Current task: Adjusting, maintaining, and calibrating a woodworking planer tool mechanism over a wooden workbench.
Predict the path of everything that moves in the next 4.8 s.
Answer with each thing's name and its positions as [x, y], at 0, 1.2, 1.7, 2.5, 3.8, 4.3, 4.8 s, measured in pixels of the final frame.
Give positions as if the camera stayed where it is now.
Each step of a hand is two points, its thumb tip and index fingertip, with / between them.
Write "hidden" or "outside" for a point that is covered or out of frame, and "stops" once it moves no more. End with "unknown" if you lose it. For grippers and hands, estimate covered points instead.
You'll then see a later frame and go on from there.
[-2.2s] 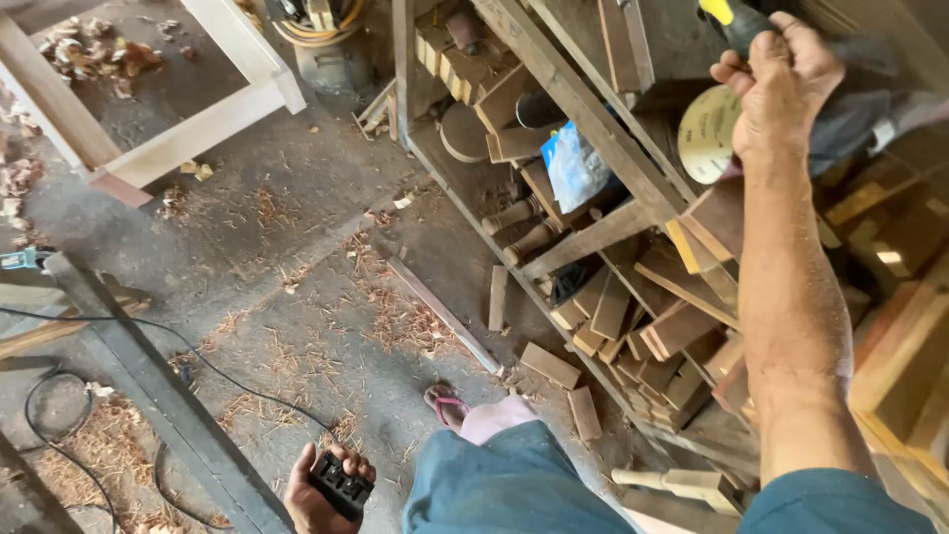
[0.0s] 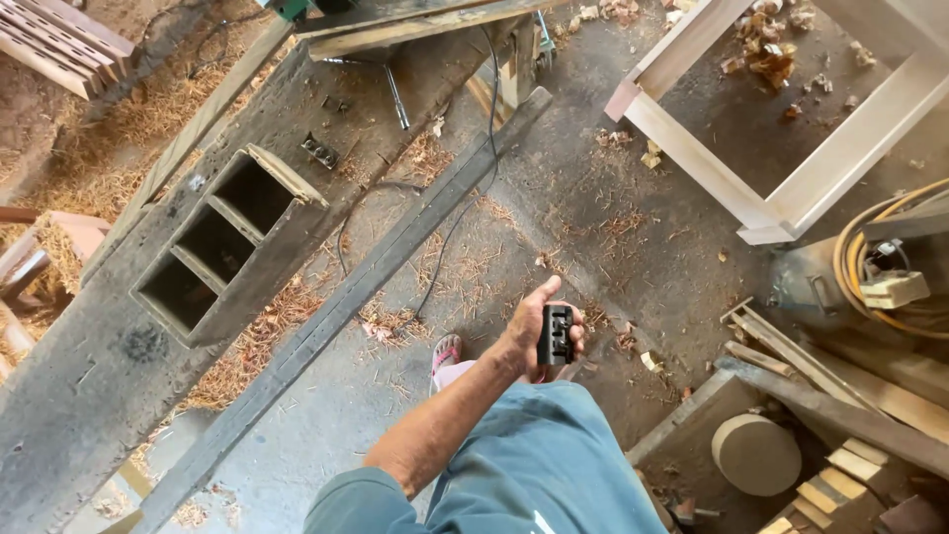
black blade-setting gauge: [555, 335] [473, 312] [471, 261] [464, 197] hidden [443, 175] [443, 175]
planer blade with adjusting plate: [560, 334] [468, 309] [453, 236] [433, 76] [408, 62] [380, 43] [369, 51]
left hand: [555, 279]/[575, 316] [431, 265]/[483, 261] [424, 229]/[469, 229] [468, 190]/[450, 190] [413, 73]/[420, 77] [371, 79]/[374, 81] [377, 84]/[346, 71]

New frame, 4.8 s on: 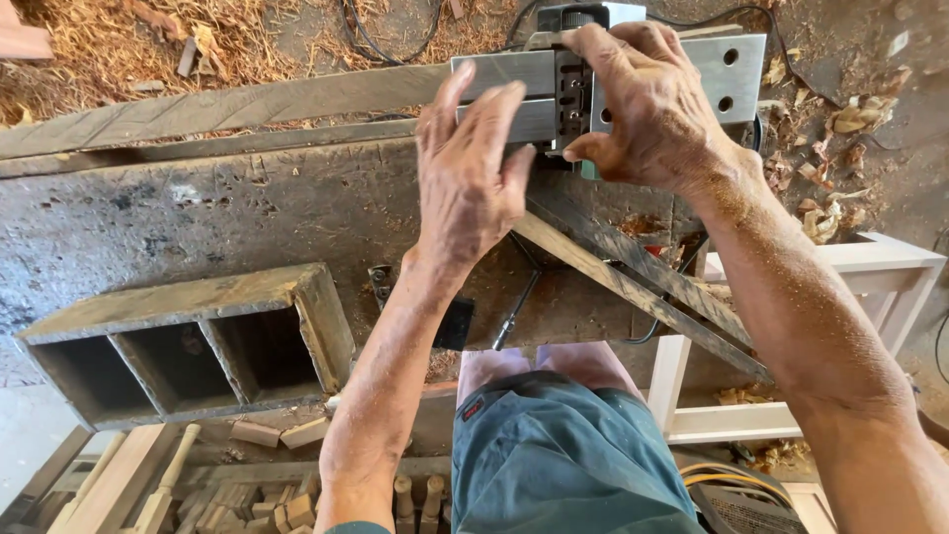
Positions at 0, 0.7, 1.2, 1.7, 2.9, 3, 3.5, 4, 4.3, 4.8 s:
three-hole metal clamp plate: [381, 285] hidden hidden hidden hidden hidden hidden [392, 295] [391, 290] [422, 272]
left hand: [522, 143]/[509, 91] [556, 147]/[566, 30] [559, 138]/[586, 40] [569, 145]/[577, 9] [422, 250]/[402, 223] [413, 257]/[394, 232] [396, 283]/[389, 270] [389, 302]/[383, 293] [385, 307]/[378, 296] [409, 296]/[409, 285]
right hand: [568, 157]/[569, 37] [582, 139]/[613, 48] [713, 130]/[722, 119] [689, 161]/[703, 140] [574, 137]/[574, 89] [573, 140]/[573, 91] [593, 147]/[601, 112] [464, 250]/[444, 234] [464, 245]/[442, 229] [462, 287]/[440, 242]

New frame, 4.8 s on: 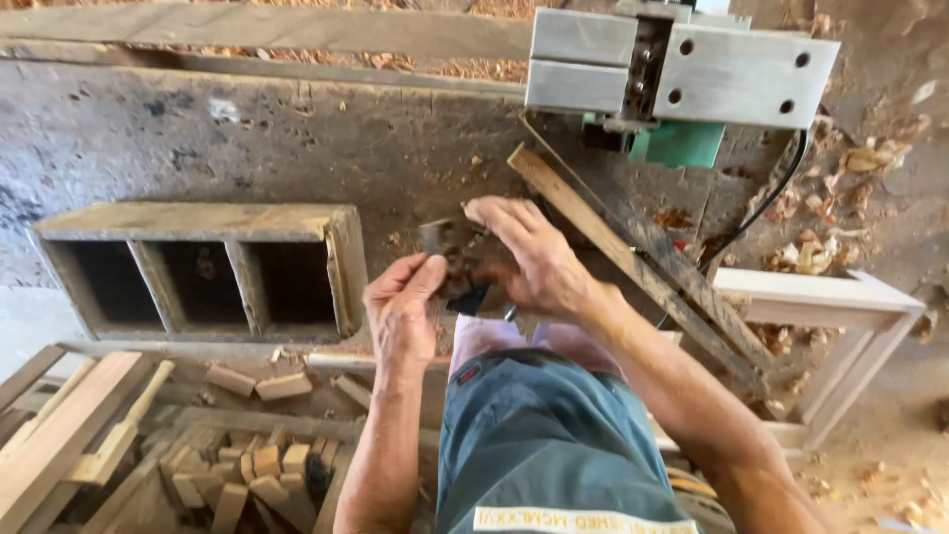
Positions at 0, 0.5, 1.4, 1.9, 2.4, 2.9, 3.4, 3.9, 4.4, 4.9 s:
three-hole metal clamp plate: [445, 249] [553, 219] [639, 79] [624, 79] [624, 72] stops
small metal bolt: [468, 234] [468, 234] [468, 234] [468, 234] [468, 234] [462, 247] [606, 140] [624, 43] stops
left hand: [432, 270]/[432, 260] [544, 231]/[549, 227] [553, 190]/[550, 211] [494, 246]/[493, 260] [431, 248]/[434, 246] [438, 232]/[436, 224] [586, 159]/[591, 159] [608, 149]/[621, 95] stops
right hand: [489, 265]/[476, 216] [577, 249]/[585, 221] [628, 133]/[659, 20] [619, 139]/[644, 31] [612, 148]/[607, 151] [481, 234]/[470, 216] [632, 130]/[626, 124] [645, 43]/[641, 31] [624, 49]/[647, 36] [623, 48]/[642, 35]

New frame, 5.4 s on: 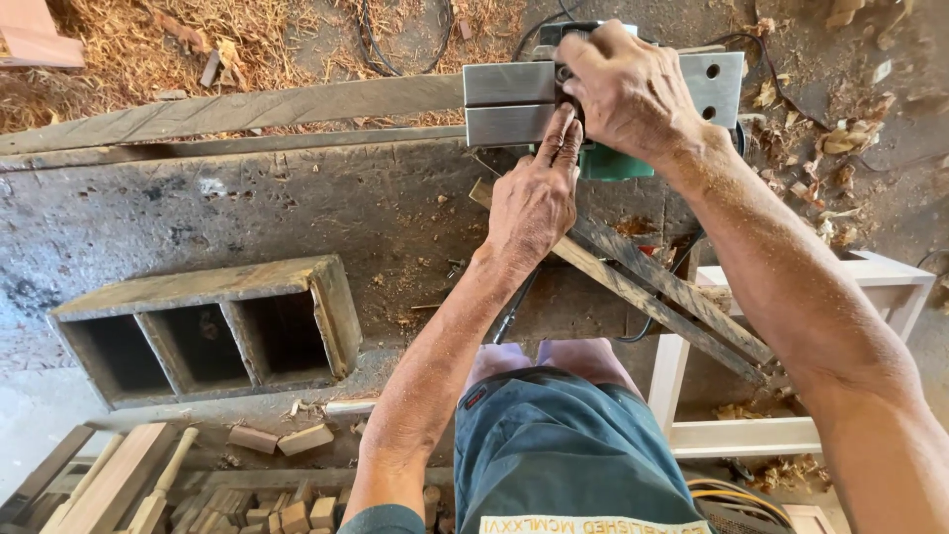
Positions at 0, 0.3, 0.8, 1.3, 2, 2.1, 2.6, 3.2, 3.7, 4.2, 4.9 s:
right hand: [566, 84]/[577, 58] [561, 80]/[574, 69] [568, 81]/[573, 72] [565, 80]/[581, 69] [566, 82]/[586, 77] [564, 84]/[589, 78] [578, 85]/[579, 67] [558, 85]/[585, 74] [564, 82]/[590, 71] stops

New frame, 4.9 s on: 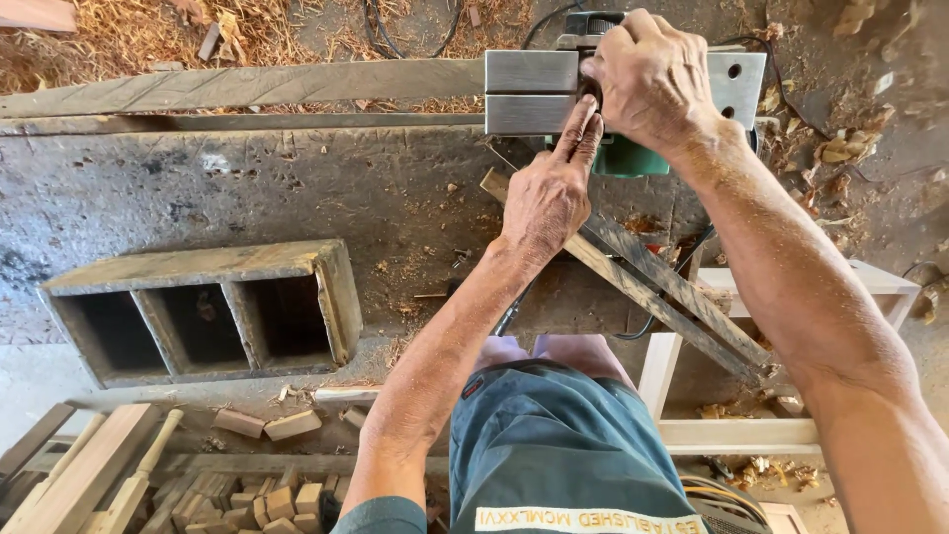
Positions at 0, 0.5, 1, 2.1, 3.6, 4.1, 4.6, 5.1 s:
small metal bolt: [460, 257] hidden hidden [458, 260] [503, 217] [505, 213] [508, 214] [512, 215]
left hand: [565, 176]/[596, 113] [422, 256]/[422, 249] [478, 261]/[467, 242] [452, 239]/[457, 239] [496, 217]/[503, 206] [496, 214]/[506, 203] [485, 217]/[494, 197] [501, 216]/[508, 206]

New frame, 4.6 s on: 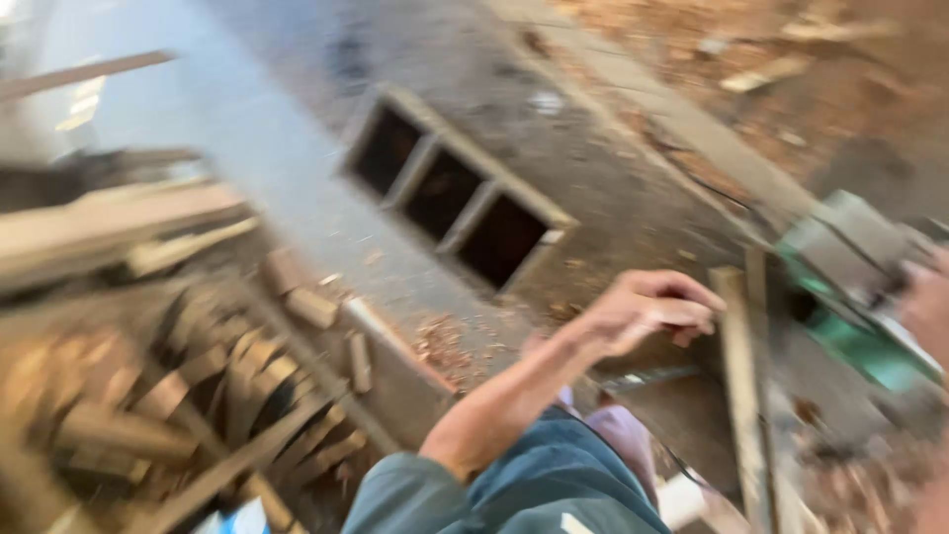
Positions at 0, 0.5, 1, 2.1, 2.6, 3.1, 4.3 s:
small metal bolt: [720, 327] [723, 331] [737, 337] [746, 342] [739, 339] [754, 339] [760, 347]
left hand: [702, 315]/[715, 307] [713, 324]/[720, 322] [725, 329]/[732, 327] [735, 334]/[745, 330] [732, 331]/[741, 328] [742, 331]/[752, 330] [748, 339]/[759, 335]
right hand: [890, 269]/[915, 293] [902, 282]/[914, 283] [895, 277]/[908, 280] [880, 286]/[892, 295] [882, 276]/[881, 285] [874, 278]/[889, 283] [866, 283]/[874, 281]

